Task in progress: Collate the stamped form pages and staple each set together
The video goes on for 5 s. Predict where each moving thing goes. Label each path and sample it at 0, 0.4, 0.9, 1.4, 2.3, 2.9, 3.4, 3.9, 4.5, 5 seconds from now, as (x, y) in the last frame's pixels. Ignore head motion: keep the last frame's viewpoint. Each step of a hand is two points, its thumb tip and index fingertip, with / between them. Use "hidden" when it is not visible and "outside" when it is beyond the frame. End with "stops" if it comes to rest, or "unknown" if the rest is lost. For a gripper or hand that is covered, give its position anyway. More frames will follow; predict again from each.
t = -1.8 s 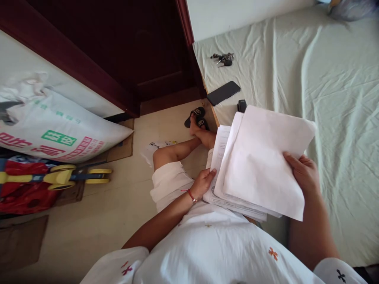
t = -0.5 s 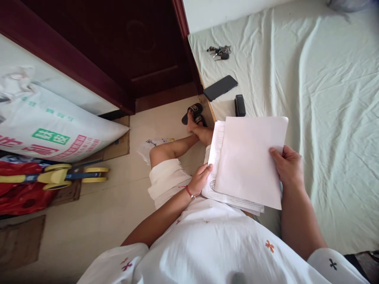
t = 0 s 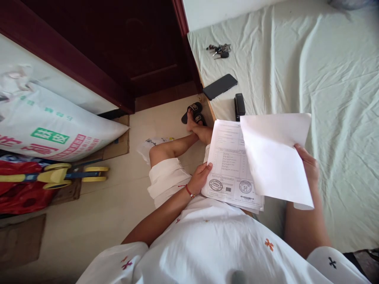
stack of stamped form pages: (233, 164) (233, 164) (237, 164) (237, 163) (239, 164) (269, 112) (294, 113) (292, 110) (241, 105) (287, 124)
white sheet with blank back: (247, 160) (244, 161) (241, 163) (238, 161) hidden hidden hidden hidden hidden hidden
left hand: (214, 163)/(220, 165) (214, 163)/(219, 165) (211, 161)/(215, 165) (214, 164)/(219, 166) (226, 160)/(226, 161) (230, 143)/(230, 138) (253, 134)/(249, 114) (248, 128)/(244, 114) (223, 122)/(223, 116) (228, 128)/(228, 112)

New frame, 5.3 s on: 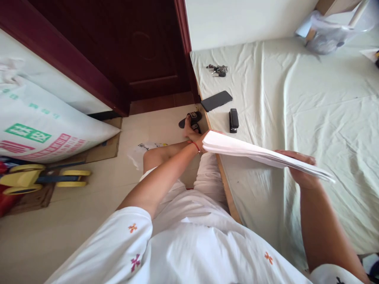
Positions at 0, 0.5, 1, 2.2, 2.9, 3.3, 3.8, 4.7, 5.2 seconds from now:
stack of stamped form pages: (264, 154) (270, 141) (249, 149) (246, 166) (253, 164) (256, 162) (259, 160) stops
right hand: (284, 160)/(279, 155) (283, 153)/(290, 147) (258, 171)/(266, 167) (258, 160)/(256, 159) (266, 147)/(265, 152) (268, 143)/(269, 147) stops

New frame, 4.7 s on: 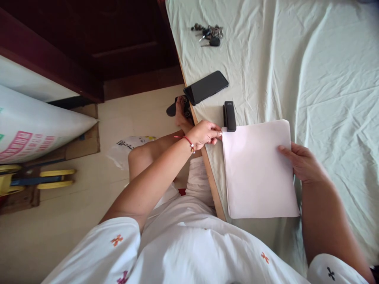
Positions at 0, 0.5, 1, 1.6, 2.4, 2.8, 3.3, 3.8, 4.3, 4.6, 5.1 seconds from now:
stack of stamped form pages: (259, 170) (259, 171) (257, 172) (257, 173) (258, 174) (258, 174) (258, 179) (260, 173) (260, 173) (260, 174) (261, 178)
left hand: (222, 135)/(224, 135) (222, 128)/(222, 133) (223, 130)/(226, 132) (220, 131)/(222, 132) (220, 134)/(225, 136) (221, 133)/(226, 138) (220, 138)/(221, 141) (218, 128)/(222, 130) (219, 129)/(233, 128) (220, 130)/(233, 128) (198, 181)/(217, 179)
right hand: (278, 147)/(274, 149) (276, 150)/(273, 151) (275, 148)/(271, 149) (277, 146)/(270, 142) (277, 146)/(272, 146) (276, 145)/(270, 146) (277, 148)/(271, 147) (277, 144)/(275, 146) (277, 145)/(278, 148) (276, 146)/(277, 149) (297, 167)/(290, 161)

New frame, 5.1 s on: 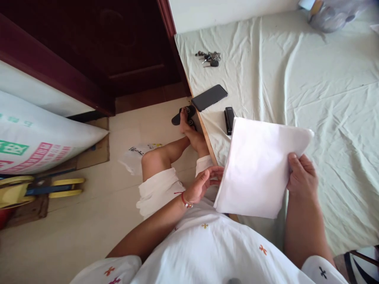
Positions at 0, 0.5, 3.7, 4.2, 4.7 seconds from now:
stack of stamped form pages: (261, 167) (225, 179) (219, 173) (219, 176) (225, 175)
white sheet with blank back: hidden hidden (309, 185) (236, 169) (233, 171)
left hand: (208, 169)/(222, 170) (205, 188)/(206, 189) (200, 181)/(205, 178) stops
right hand: (288, 153)/(283, 150) (247, 160)/(249, 160) (281, 154)/(281, 152) (255, 156)/(255, 157) (248, 158)/(250, 159)

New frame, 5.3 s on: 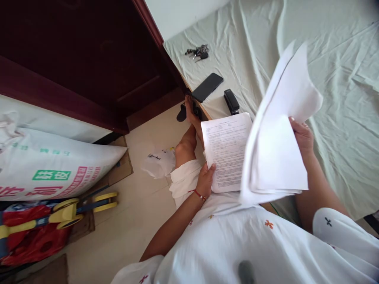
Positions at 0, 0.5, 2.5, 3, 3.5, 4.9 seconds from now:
stack of stamped form pages: (228, 154) (226, 156) (241, 158) stops
white sheet with blank back: (261, 142) (275, 135) hidden (244, 153) (243, 154) (277, 143)
left hand: (216, 163)/(217, 158) (216, 163)/(219, 160) (218, 165)/(222, 163) unknown

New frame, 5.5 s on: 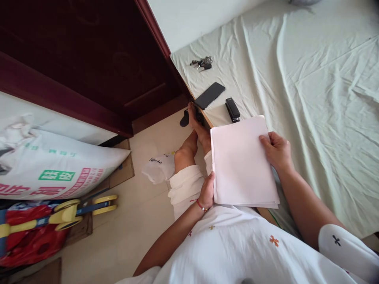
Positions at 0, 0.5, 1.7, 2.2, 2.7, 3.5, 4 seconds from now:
stack of stamped form pages: (243, 163) (242, 166) (243, 169) (244, 168) (243, 169) (241, 165) (247, 146)
left hand: (214, 172)/(221, 171) (219, 174)/(223, 170) (227, 177)/(230, 176) (223, 172)/(228, 172) (225, 172)/(230, 173) (224, 167)/(225, 166) (219, 163)/(225, 166)
right hand: (261, 138)/(266, 146) (259, 141)/(260, 140) (224, 133)/(223, 131) (226, 132)/(226, 133) (233, 131)/(229, 124) (267, 160)/(267, 162) (271, 155)/(263, 149)

